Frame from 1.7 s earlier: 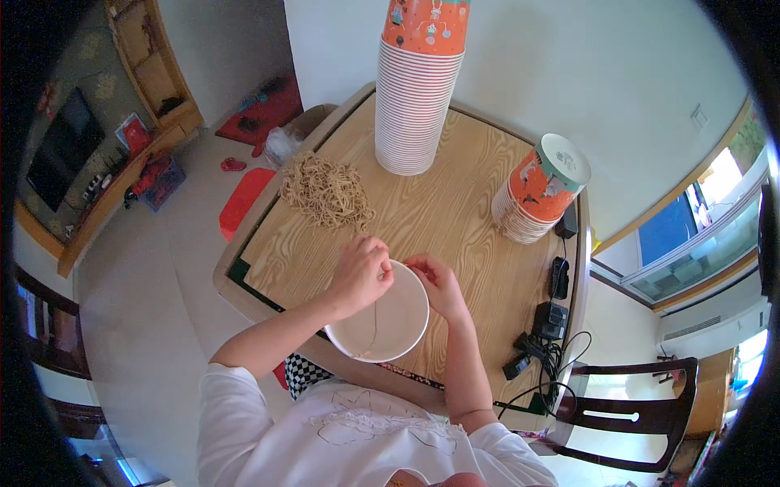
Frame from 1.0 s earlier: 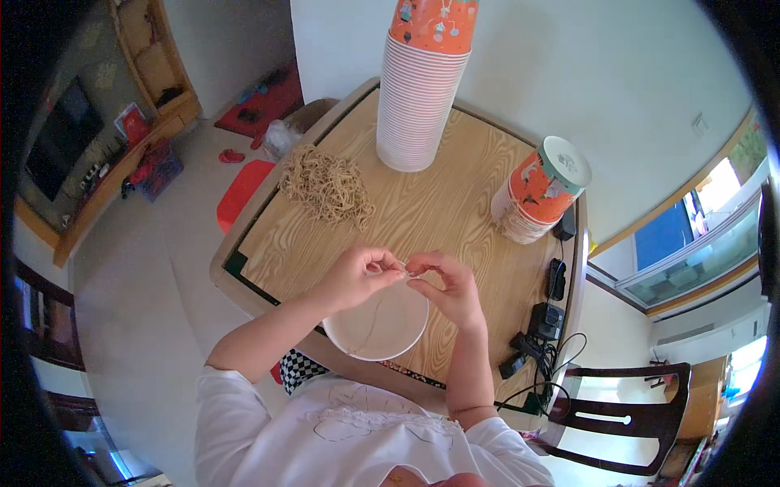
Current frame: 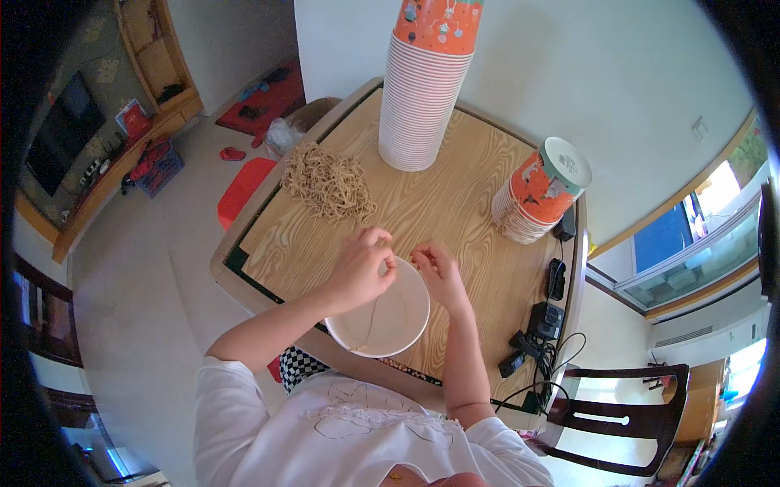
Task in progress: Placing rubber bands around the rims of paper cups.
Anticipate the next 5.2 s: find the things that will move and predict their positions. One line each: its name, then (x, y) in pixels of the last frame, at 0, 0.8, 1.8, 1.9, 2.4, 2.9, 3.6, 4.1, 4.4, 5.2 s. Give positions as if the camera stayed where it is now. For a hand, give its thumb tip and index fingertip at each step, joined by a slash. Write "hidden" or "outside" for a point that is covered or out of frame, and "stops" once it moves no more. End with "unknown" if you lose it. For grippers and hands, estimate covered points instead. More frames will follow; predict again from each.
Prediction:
orange and teal paper cup: (378, 309) (372, 307) (364, 303) (369, 313) (390, 327) (387, 330) (376, 331) (373, 333) (377, 335) (383, 352)
piece of tan twine: (372, 313) (368, 311) (359, 309) (367, 306) (409, 283) (413, 277) (382, 320) (381, 318) (385, 316) (392, 314)
left hand: (391, 269)/(387, 267) (389, 269)/(387, 266) (387, 274)/(383, 271) (390, 275)/(384, 270) (404, 286)/(397, 281) (404, 274)/(398, 263) (413, 262)/(405, 286) (408, 257)/(390, 288) (408, 259)/(393, 279) (393, 311)/(383, 305)
right hand: (416, 255)/(416, 255) (404, 267)/(401, 261) (410, 262)/(408, 262) (416, 259)/(412, 260) (422, 265)/(422, 266) (423, 262)/(421, 262) (420, 279)/(421, 274) (416, 283)/(416, 277) (412, 284)/(413, 277) (409, 288)/(407, 285)

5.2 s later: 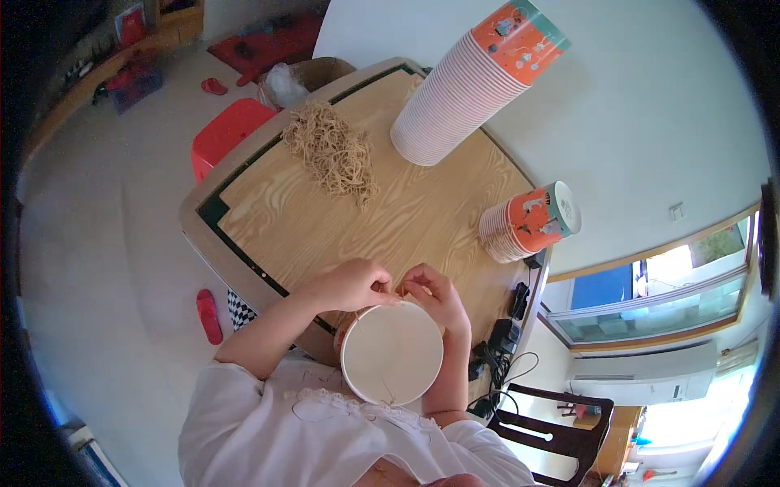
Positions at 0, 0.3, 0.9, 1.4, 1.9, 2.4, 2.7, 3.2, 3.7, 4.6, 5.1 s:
piece of tan twine: (388, 309) (360, 325) (383, 314) (373, 330) (373, 328) (383, 331) (383, 338) (382, 338) (374, 340) (382, 337) (381, 339)
left hand: (393, 307)/(381, 298) (390, 293)/(383, 287) (391, 293)/(391, 292) (397, 301)/(398, 299) (398, 287)/(399, 295) (397, 291)/(402, 291) (399, 295)/(403, 289) (396, 287)/(399, 287) (386, 282)/(388, 282) (380, 282)/(383, 278) (392, 291)/(394, 290)
right hand: (408, 286)/(407, 283) (398, 283)/(397, 281) (405, 287)/(403, 287) (406, 287)/(405, 287) (413, 300)/(411, 297) (411, 295)/(412, 290) (407, 291)/(410, 281) (411, 291)/(411, 285) (418, 289)/(401, 300) (413, 288)/(412, 283) (408, 290)/(409, 284)

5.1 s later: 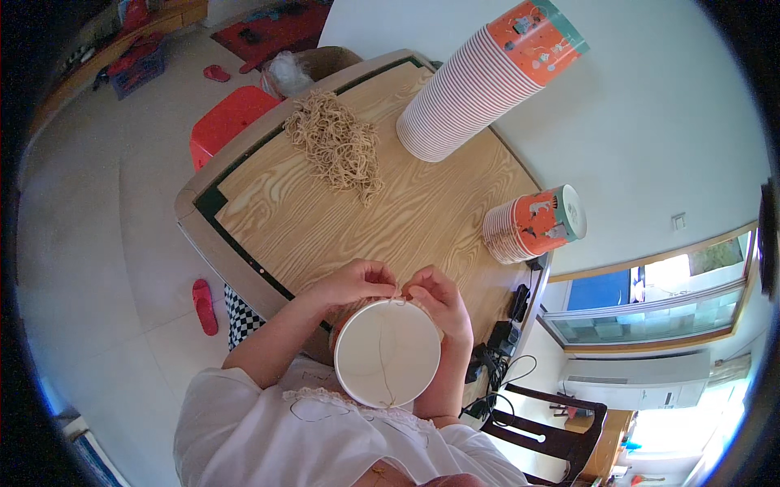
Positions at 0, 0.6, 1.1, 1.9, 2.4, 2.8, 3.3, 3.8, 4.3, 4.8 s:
piece of tan twine: (381, 340) (390, 340) (387, 342) (379, 339) (379, 338) (381, 340) (387, 341) (382, 340) (383, 341) (376, 323)
left hand: (395, 291)/(397, 290) (389, 284)/(385, 287) (388, 292)/(387, 286) (394, 293)/(393, 287) (388, 287)/(387, 282) (389, 292)/(387, 285) (387, 289)/(385, 282) (388, 289)/(385, 284) (389, 291)/(385, 287) (381, 278)/(377, 279)
right hand: (411, 291)/(413, 284) (401, 292)/(408, 278) (397, 291)/(403, 277) (401, 288)/(409, 277) (399, 290)/(405, 276) (400, 291)/(400, 283) (400, 288)/(399, 285) (403, 286)/(403, 284) (399, 285)/(399, 279) (398, 295)/(396, 292)

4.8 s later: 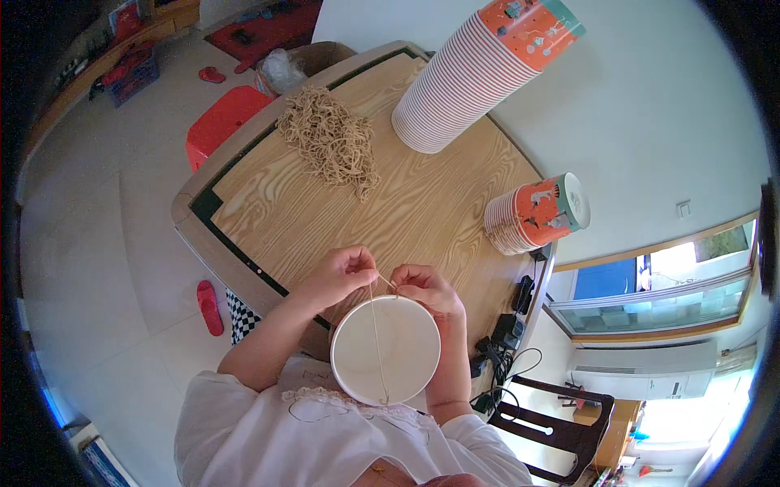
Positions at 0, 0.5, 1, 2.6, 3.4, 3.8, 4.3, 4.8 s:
orange and teal paper cup: (385, 349) (384, 349) (387, 348) (379, 342) (365, 297) (379, 268) (379, 241) (380, 241)
piece of tan twine: (374, 320) (366, 329) (375, 333) (428, 329) (407, 324) (409, 308) (414, 278) (411, 285)
left hand: (377, 274)/(373, 275) (384, 290)/(385, 284) (389, 288)/(382, 287) (342, 311)/(343, 294) (314, 267)/(314, 252) (318, 249)/(318, 231) (314, 239)/(311, 217) (312, 237)/(308, 215)
right hand: (396, 290)/(394, 288) (400, 293)/(397, 288) (390, 292)/(390, 285) (425, 315)/(427, 308) (409, 298)/(412, 282) (416, 280)/(418, 250) (421, 261)/(411, 259) (426, 259)/(418, 246)

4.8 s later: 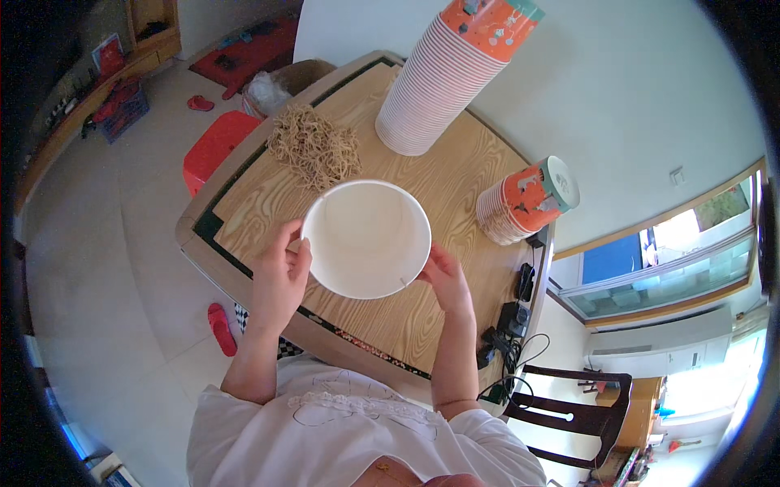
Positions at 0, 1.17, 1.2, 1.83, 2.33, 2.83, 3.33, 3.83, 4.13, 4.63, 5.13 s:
orange and teal paper cup: (366, 239) (579, 172) (578, 174) (542, 194) stops
left hand: (305, 243)/(300, 223) (544, 167)/(556, 152) (542, 168)/(554, 153) (509, 191)/(520, 175) (502, 210)/(497, 205) (501, 212)/(495, 211) (471, 257)/(472, 250) (425, 345)/(432, 328) (433, 347)/(442, 331) stops
right hand: (418, 254)/(410, 243) (584, 216)/(599, 199) (582, 217)/(597, 200) (542, 234)/(557, 216) (563, 210)/(572, 190) (553, 207)/(559, 188) (595, 263)/(604, 251) (499, 404)/(497, 398) (506, 408)/(504, 404) (505, 405)/(503, 404) (526, 405)/(525, 406)

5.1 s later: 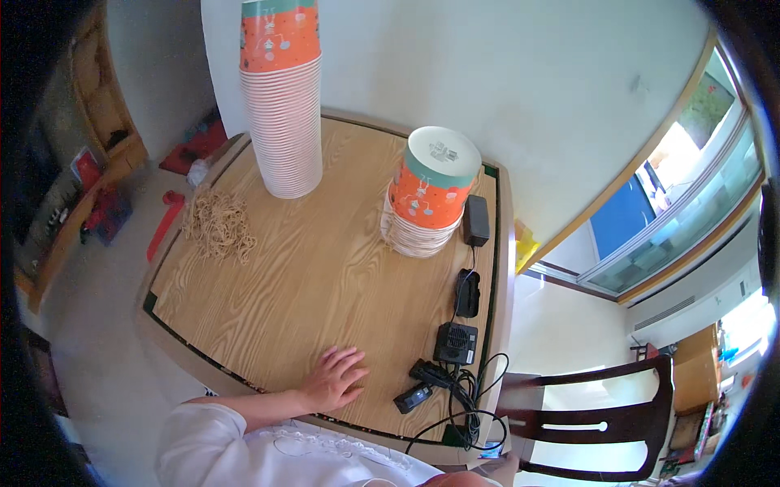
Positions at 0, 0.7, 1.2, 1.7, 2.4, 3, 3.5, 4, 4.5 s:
orange and teal paper cup: (280, 33) (280, 33) (284, 30) outside (160, 263) (215, 298) (290, 255) (332, 228) (301, 233)
orange and teal paper cup: hidden hidden hidden (313, 25) (213, 281) (222, 309) (180, 290) (269, 320) (277, 332)
right hand: (551, 422)/(551, 422) (431, 71)/(425, 53) outside outside (245, 247)/(245, 239) (286, 299)/(289, 304) (356, 266)/(348, 261) (377, 248)/(378, 243) (365, 276)/(373, 268)

